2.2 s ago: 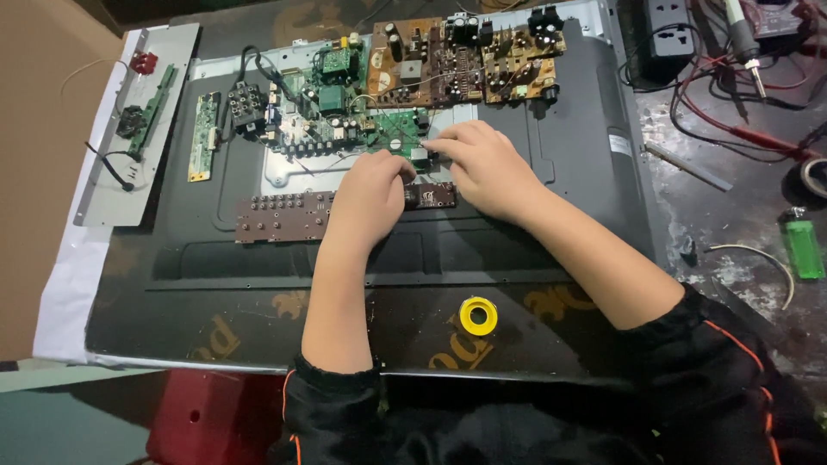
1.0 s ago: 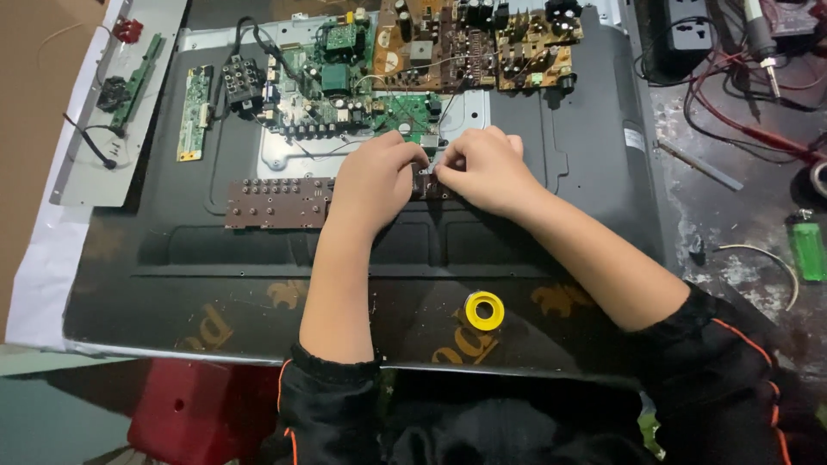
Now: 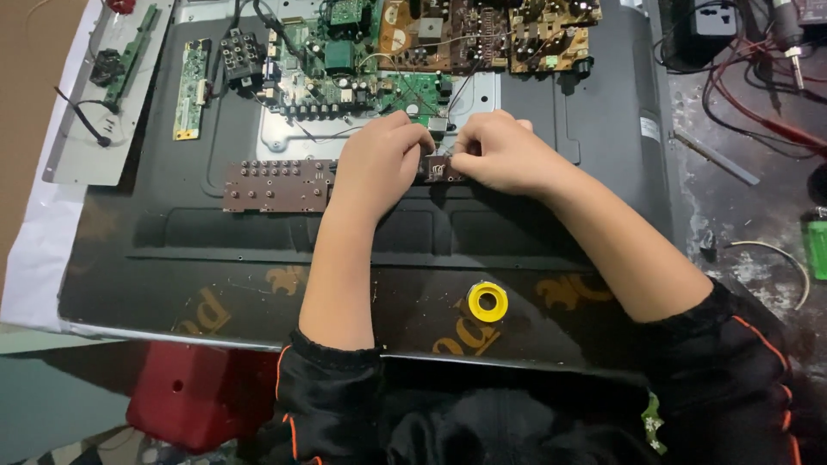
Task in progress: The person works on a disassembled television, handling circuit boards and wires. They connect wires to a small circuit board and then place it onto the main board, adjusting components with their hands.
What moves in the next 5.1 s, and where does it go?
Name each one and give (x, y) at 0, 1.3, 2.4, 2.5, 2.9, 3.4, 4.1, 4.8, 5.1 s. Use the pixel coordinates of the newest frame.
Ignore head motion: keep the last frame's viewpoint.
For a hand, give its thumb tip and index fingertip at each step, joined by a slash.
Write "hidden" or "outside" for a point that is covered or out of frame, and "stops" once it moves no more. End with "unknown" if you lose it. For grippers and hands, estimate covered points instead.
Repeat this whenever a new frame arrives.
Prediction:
long brown display and button board: (320, 182) (320, 182) (320, 182) (320, 182) (346, 176) (343, 169) (352, 167) stops
thin wire with white connector: (447, 118) (471, 112) stops
left hand: (413, 137)/(427, 151) (371, 120)/(386, 126) (231, 145)/(211, 141) (234, 152)/(212, 154) (252, 144)/(234, 142) (251, 140)/(219, 130) (308, 102)/(275, 85) (313, 105)/(293, 90) (315, 102)/(295, 90)
right hand: (455, 159)/(461, 173) (463, 132)/(445, 128) (456, 127)/(439, 115) (455, 130)/(439, 120) (447, 150)/(437, 157) (417, 184)/(433, 153) (419, 173)/(436, 149) outside outside

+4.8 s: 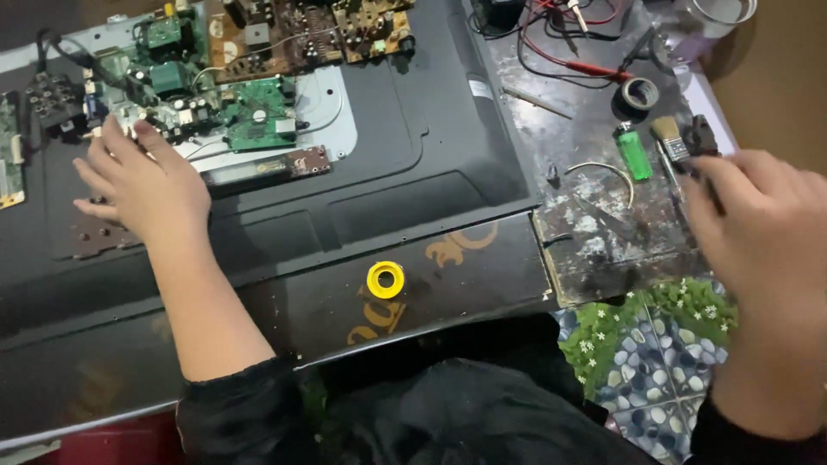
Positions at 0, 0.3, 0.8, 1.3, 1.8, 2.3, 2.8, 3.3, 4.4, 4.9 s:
right hand: (684, 182)/(686, 176) (710, 207)/(717, 199) (674, 217)/(691, 216) (665, 203)/(675, 207) (617, 181)/(617, 168) (604, 197)/(604, 183) (598, 224)/(595, 224) (605, 218)/(597, 218) (602, 221)/(615, 239) (601, 221)/(598, 236)

